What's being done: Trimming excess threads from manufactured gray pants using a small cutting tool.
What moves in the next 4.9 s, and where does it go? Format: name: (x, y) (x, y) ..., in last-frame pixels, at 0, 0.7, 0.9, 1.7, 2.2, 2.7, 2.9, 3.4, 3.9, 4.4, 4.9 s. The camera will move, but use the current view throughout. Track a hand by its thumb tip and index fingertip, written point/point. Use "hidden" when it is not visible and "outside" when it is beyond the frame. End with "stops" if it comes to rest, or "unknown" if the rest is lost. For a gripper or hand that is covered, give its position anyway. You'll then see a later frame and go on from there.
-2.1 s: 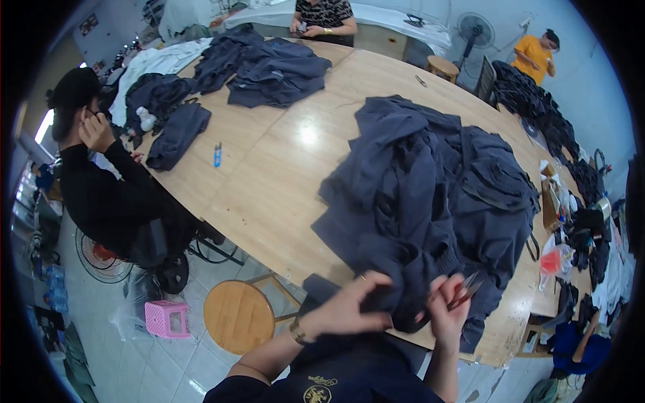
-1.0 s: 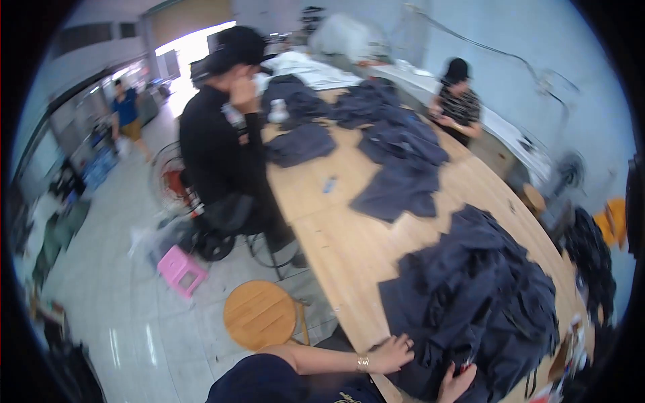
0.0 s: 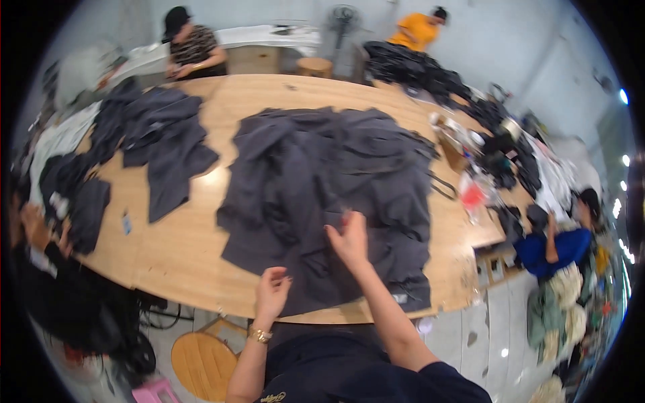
red-handled thread snips: (346, 213) (383, 257) (432, 234) (361, 267) (381, 261) (347, 303) (368, 273) (360, 274) (344, 339) (330, 279) (328, 278)
gray pants: (307, 242) (317, 272) (342, 268) (332, 269) (329, 266) (319, 265) (328, 265) (331, 263) (327, 259) stops
left hand: (289, 279)/(284, 270) (306, 271)/(301, 252) (243, 255)/(193, 230) (340, 337)/(342, 331) (321, 302)/(291, 270) (291, 280)/(300, 278) (297, 286)/(303, 281) (300, 289)/(306, 285) (289, 268)/(298, 264) (292, 268)/(304, 266) (292, 269)/(304, 265)
right hand: (330, 228)/(346, 219) (331, 285)/(356, 274) (408, 239)/(420, 242) (359, 273)/(364, 262) (361, 266)/(373, 260) (328, 303)/(342, 297) (337, 280)/(355, 280) (331, 285)/(347, 284) (327, 350)/(338, 337) (324, 290)/(339, 281) (322, 286)/(342, 286)

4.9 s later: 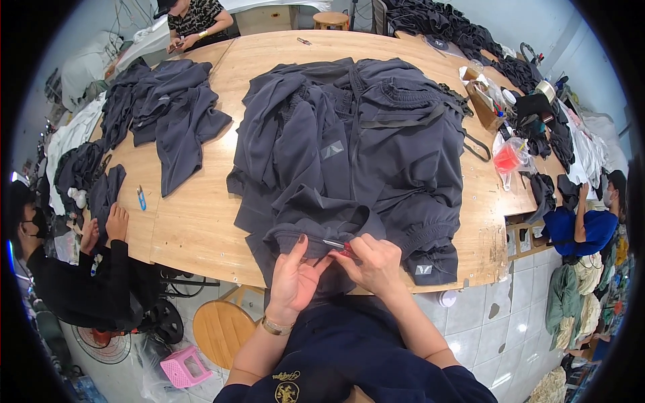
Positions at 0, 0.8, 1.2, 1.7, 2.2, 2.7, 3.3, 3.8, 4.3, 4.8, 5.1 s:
red-handled thread snips: (341, 246) (391, 224) (397, 240) (380, 236) (394, 236) (361, 239) (364, 237) (375, 223) stops
gray pants: (317, 232) (321, 241) (323, 238) (322, 237) (320, 235) (313, 233) (313, 234) (315, 236) (301, 249) (307, 243) (307, 242)
left hand: (299, 237)/(312, 233) (319, 240)/(322, 238) (334, 225)/(338, 218) (340, 233)/(349, 228) (331, 227)/(343, 219) (320, 226)/(332, 218) (321, 230)/(332, 222) (316, 246)/(314, 235) (284, 275)/(255, 264) (330, 252)/(322, 243) (325, 252)/(321, 243)
right hand: (335, 255)/(356, 254) (365, 235)/(380, 235) (378, 269)/(395, 258) (363, 243)/(375, 239) (381, 233)/(385, 231) (353, 244)/(370, 248) (356, 243)/(372, 246) (354, 241)/(367, 228) (352, 231)/(368, 233) (350, 240)/(362, 238) (352, 239)/(364, 236)

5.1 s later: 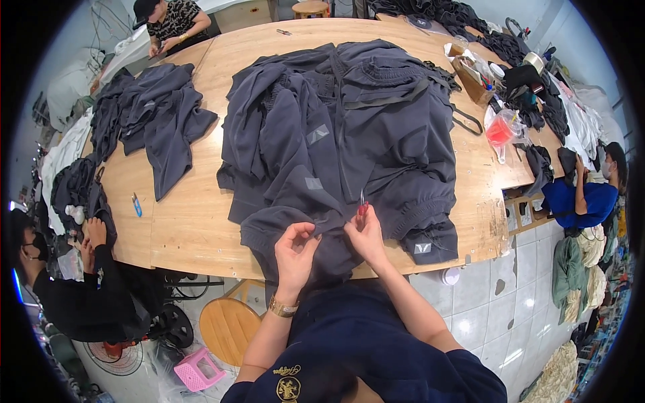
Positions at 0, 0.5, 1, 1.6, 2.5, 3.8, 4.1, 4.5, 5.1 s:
red-handled thread snips: (363, 206) (333, 234) (335, 232) (368, 204) (344, 164) (379, 195) (380, 209) (357, 202) (366, 205)
gray pants: (300, 230) (297, 229) (297, 230) (302, 238) (311, 236) (314, 238) (316, 237) (309, 238) (311, 236)
left hand: (319, 238)/(314, 230) (314, 234)/(309, 226) (317, 236)/(311, 228) (351, 286)/(353, 268) (318, 255)/(301, 247) (336, 247)/(330, 244) (297, 210)/(314, 209) (299, 226)/(319, 223) (290, 223)/(308, 216)
right hand: (346, 223)/(357, 219) (328, 244)/(345, 243) (330, 242)/(348, 241) (353, 214)/(367, 217) (321, 199)/(333, 185) (359, 222)/(367, 211) (356, 234)/(364, 221) (328, 228)/(348, 213) (338, 236)/(358, 227)

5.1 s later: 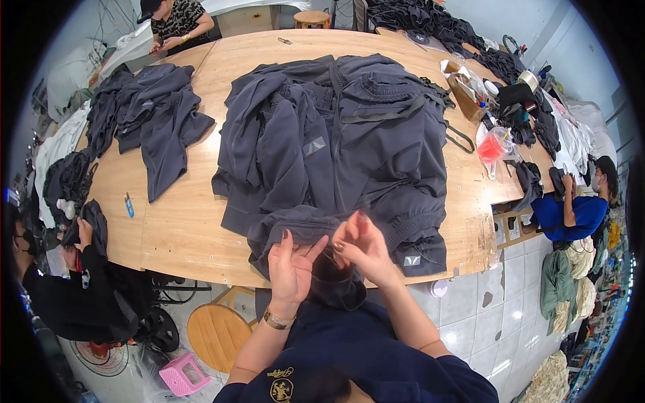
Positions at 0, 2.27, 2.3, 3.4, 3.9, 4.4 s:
red-handled thread snips: (361, 217) (349, 241) (351, 241) (330, 234) (333, 233) (328, 234)

